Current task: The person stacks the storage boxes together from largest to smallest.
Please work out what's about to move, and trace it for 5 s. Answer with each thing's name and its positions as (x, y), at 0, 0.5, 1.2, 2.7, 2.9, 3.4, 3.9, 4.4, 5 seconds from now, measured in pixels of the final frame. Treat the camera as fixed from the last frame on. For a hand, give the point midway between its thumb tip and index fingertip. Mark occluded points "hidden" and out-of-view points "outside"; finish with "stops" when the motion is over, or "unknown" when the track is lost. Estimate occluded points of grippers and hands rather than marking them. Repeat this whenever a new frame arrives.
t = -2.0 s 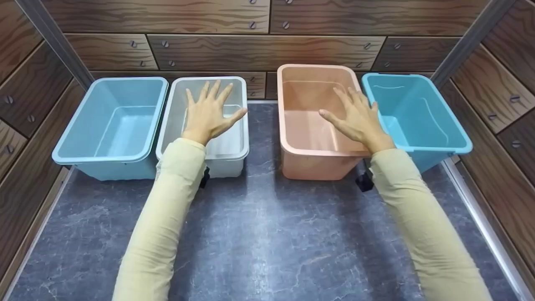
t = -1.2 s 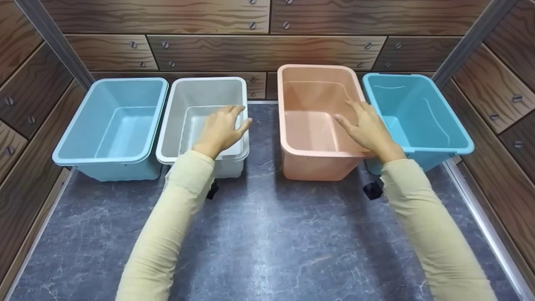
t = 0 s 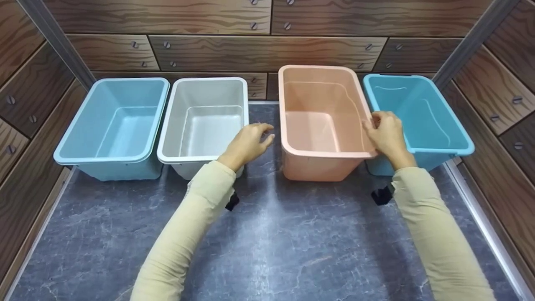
peach plastic storage box: (324, 122) (324, 122) (323, 122) (319, 124) (319, 124) (315, 126) (311, 127) stops
left hand: (281, 137) (290, 139) (294, 143) (287, 142) (288, 142) (283, 145) (279, 148) (276, 148) (276, 143)
right hand: (372, 124) (375, 128) (376, 129) (370, 134) (370, 134) (367, 137) (363, 137) (362, 137) (360, 134)

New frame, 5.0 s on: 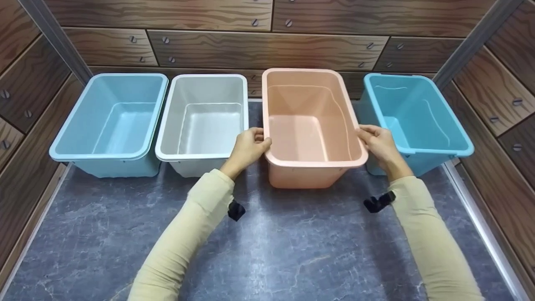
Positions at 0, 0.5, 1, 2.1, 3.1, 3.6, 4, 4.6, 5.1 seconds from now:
peach plastic storage box: (310, 127) (308, 130) (306, 132) (300, 137) (297, 141) stops
left hand: (276, 142) (274, 144) (271, 148) (265, 154) (260, 160) (259, 163) (259, 164) (258, 163) (253, 159)
right hand: (360, 133) (358, 136) (355, 139) (351, 145) (349, 152) (349, 154) (349, 155) (348, 154) (348, 150)

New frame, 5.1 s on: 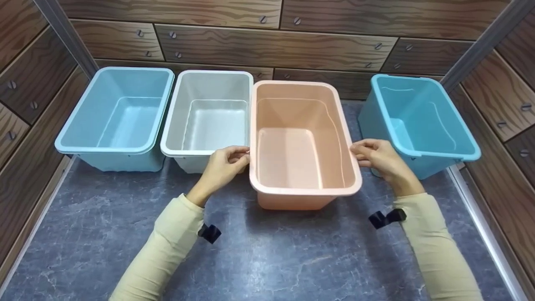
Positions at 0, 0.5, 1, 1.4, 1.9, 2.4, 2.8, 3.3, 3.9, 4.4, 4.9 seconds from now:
left hand: (258, 157) (247, 152) (231, 147) (217, 143) (197, 142) (181, 140) (169, 144) (168, 148) (176, 148) stops
right hand: (354, 151) (360, 146) (361, 141) (354, 139) (345, 138) (337, 139) (332, 138) (325, 139) (318, 141) (312, 141) (310, 142)

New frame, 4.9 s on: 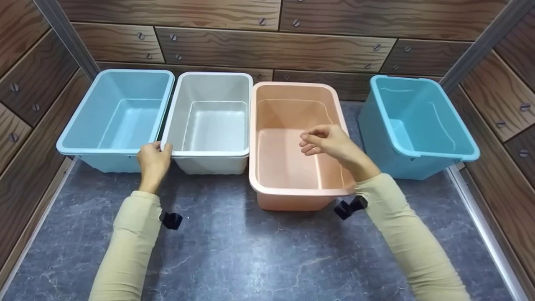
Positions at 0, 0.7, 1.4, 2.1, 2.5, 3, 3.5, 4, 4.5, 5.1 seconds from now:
white plastic storage box: (210, 122) (208, 123) (205, 125) (203, 120) (203, 117) (202, 116) (200, 115) (201, 115) (202, 116) (204, 119)
left hand: (179, 149) (173, 147) (168, 147) (165, 143) (163, 140) (160, 139) stops
right hand: (309, 142) (304, 144) (303, 144) (292, 144) (279, 143) (268, 140) (264, 134) (257, 129) stops

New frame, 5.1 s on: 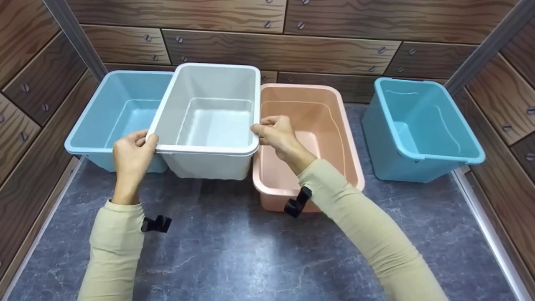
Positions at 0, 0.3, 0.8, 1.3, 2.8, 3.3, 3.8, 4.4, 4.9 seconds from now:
white plastic storage box: (209, 120) (208, 117) (206, 116) (205, 115) (204, 108) (205, 106) (207, 105) (209, 103) (214, 105)
left hand: (165, 138) (166, 132) (167, 126) (165, 125) (160, 115) (159, 114) (160, 110) stops
right hand: (261, 132) (261, 131) (260, 131) (261, 124) (264, 118) (267, 116) (271, 114) (274, 110) (280, 101)

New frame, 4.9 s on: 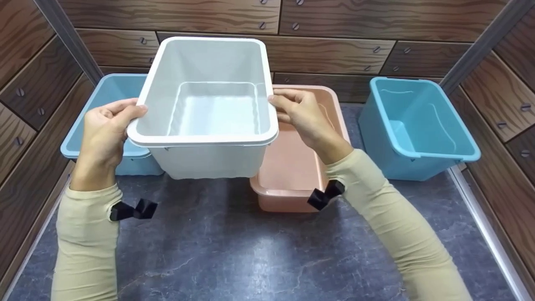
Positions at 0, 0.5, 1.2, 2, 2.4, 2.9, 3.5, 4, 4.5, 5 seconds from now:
white plastic storage box: (209, 106) (212, 107) (219, 105) (227, 105) (235, 103) (242, 102) (251, 102) (258, 103) (263, 103) (271, 102)
left hand: (159, 110) (162, 110) (166, 106) (174, 105) (180, 105) (186, 105) (195, 106) (202, 107) (208, 107) (216, 108)
right hand: (276, 102) (280, 101) (287, 101) (297, 101) (304, 100) (310, 100) (318, 101) (326, 101) (332, 101) (339, 101)

